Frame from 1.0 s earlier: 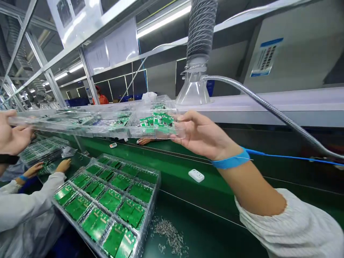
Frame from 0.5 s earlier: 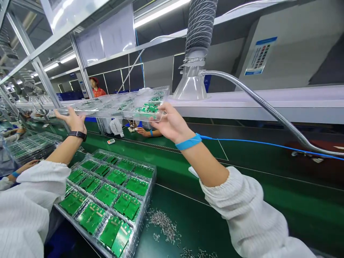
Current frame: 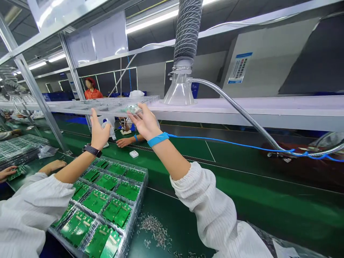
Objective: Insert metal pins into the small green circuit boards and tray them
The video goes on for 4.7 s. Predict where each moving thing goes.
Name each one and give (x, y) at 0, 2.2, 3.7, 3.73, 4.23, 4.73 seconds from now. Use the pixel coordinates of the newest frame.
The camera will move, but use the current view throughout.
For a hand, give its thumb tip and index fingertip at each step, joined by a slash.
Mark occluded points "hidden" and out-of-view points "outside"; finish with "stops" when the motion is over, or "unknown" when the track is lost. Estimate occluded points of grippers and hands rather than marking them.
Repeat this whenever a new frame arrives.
clear plastic tray of circuit boards: (110, 107) (121, 102) stops
stack of small green circuit boards: hidden (109, 244) (111, 236) (112, 235) (118, 211) (123, 207)

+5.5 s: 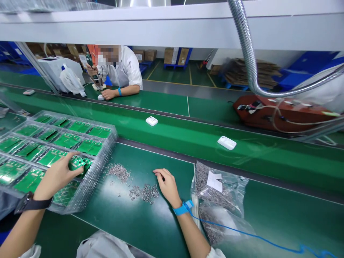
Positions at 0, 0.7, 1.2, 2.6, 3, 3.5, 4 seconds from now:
stack of small green circuit boards: (79, 164) (81, 164) (83, 165) hidden (94, 146) (93, 144) (97, 146)

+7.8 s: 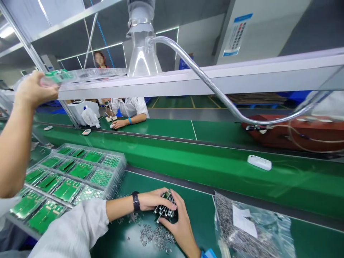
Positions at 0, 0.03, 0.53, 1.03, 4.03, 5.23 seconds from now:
stack of small green circuit boards: (167, 208) (166, 206) (164, 205) (167, 206) (166, 203) (160, 187)
right hand: (162, 212)/(170, 191) (161, 212)/(169, 190) (162, 207)/(168, 190) (164, 210)/(171, 193) (163, 204)/(170, 189) (144, 226)/(143, 227)

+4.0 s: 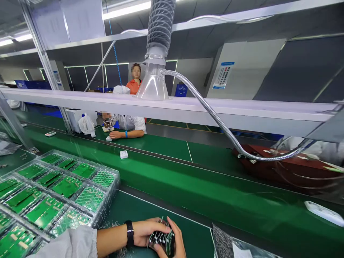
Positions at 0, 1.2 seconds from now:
stack of small green circuit boards: (162, 239) (157, 217)
left hand: (171, 232)/(169, 229) (168, 211)/(162, 206)
right hand: (159, 239)/(167, 220) outside

